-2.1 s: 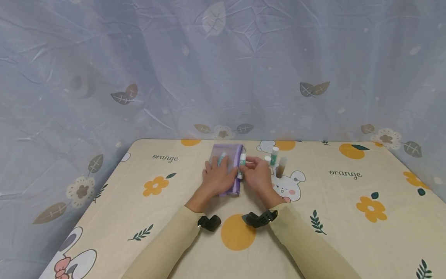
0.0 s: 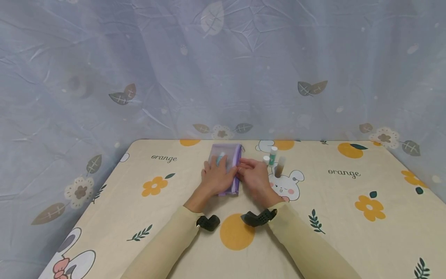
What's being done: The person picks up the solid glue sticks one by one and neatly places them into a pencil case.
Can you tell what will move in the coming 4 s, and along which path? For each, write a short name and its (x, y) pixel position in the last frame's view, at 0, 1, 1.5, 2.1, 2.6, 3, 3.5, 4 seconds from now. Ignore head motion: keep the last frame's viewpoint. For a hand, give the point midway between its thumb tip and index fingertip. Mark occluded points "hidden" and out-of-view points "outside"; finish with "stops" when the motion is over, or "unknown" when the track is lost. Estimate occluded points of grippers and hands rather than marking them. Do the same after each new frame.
right hand: (238, 163) (237, 154) (234, 150) (234, 146) (237, 144) (242, 142) (253, 140) (271, 137)

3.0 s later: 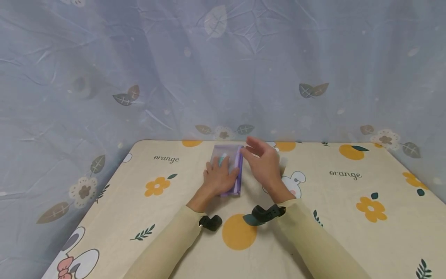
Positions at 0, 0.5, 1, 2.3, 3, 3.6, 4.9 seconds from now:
right hand: (244, 142) (255, 141) (273, 138) (294, 142) (286, 154) (279, 165) (280, 165)

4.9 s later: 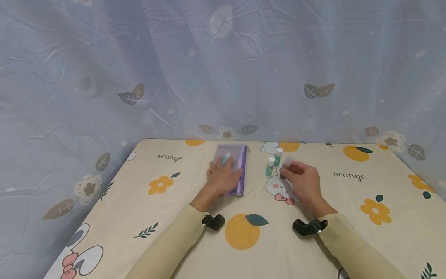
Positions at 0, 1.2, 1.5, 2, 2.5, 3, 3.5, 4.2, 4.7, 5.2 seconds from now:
brown glue stick with translucent cap: (286, 167) (295, 152) (293, 150) (289, 148) (285, 145) (276, 143) (267, 141) (253, 138) (249, 139) (246, 144)
right hand: (283, 165) (291, 151) (289, 148) (286, 146) (282, 143) (273, 141) (264, 140) (250, 137) (245, 138) (241, 144)

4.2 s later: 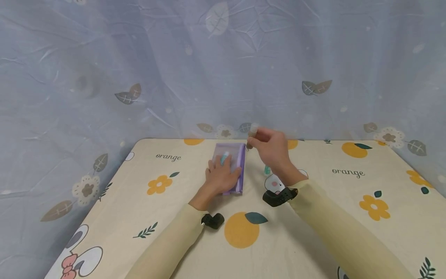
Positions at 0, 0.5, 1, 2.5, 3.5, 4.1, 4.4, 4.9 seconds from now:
brown glue stick with translucent cap: (252, 136) (247, 137) (244, 143) (245, 159) (245, 163) hidden hidden hidden
right hand: (248, 136) (243, 136) (240, 143) (243, 156) (242, 163) (243, 161) (242, 163) (239, 165)

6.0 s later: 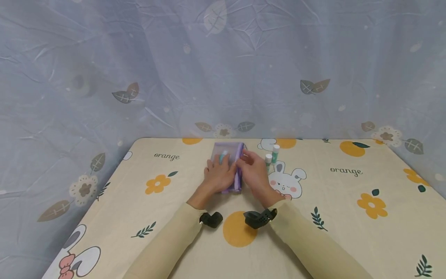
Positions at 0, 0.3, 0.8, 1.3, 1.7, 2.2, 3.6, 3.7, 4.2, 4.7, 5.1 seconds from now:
right hand: (240, 154) (238, 152) (240, 145) (247, 141) (255, 138) (265, 137) (266, 150) (265, 152) (263, 160) stops

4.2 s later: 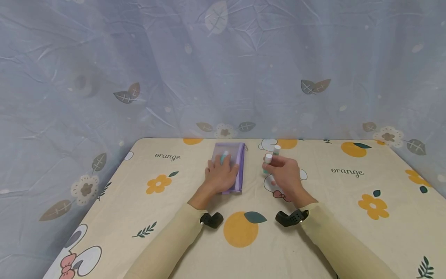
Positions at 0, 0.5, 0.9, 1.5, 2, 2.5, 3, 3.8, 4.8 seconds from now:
green glue stick with white cap: (267, 164) (267, 163) (266, 163) (265, 162) (265, 161) (264, 161) (261, 161) (255, 160) (247, 162)
right hand: (263, 160) (264, 161) (265, 159) (262, 158) (263, 158) (262, 155) (261, 156) (254, 156) (245, 159)

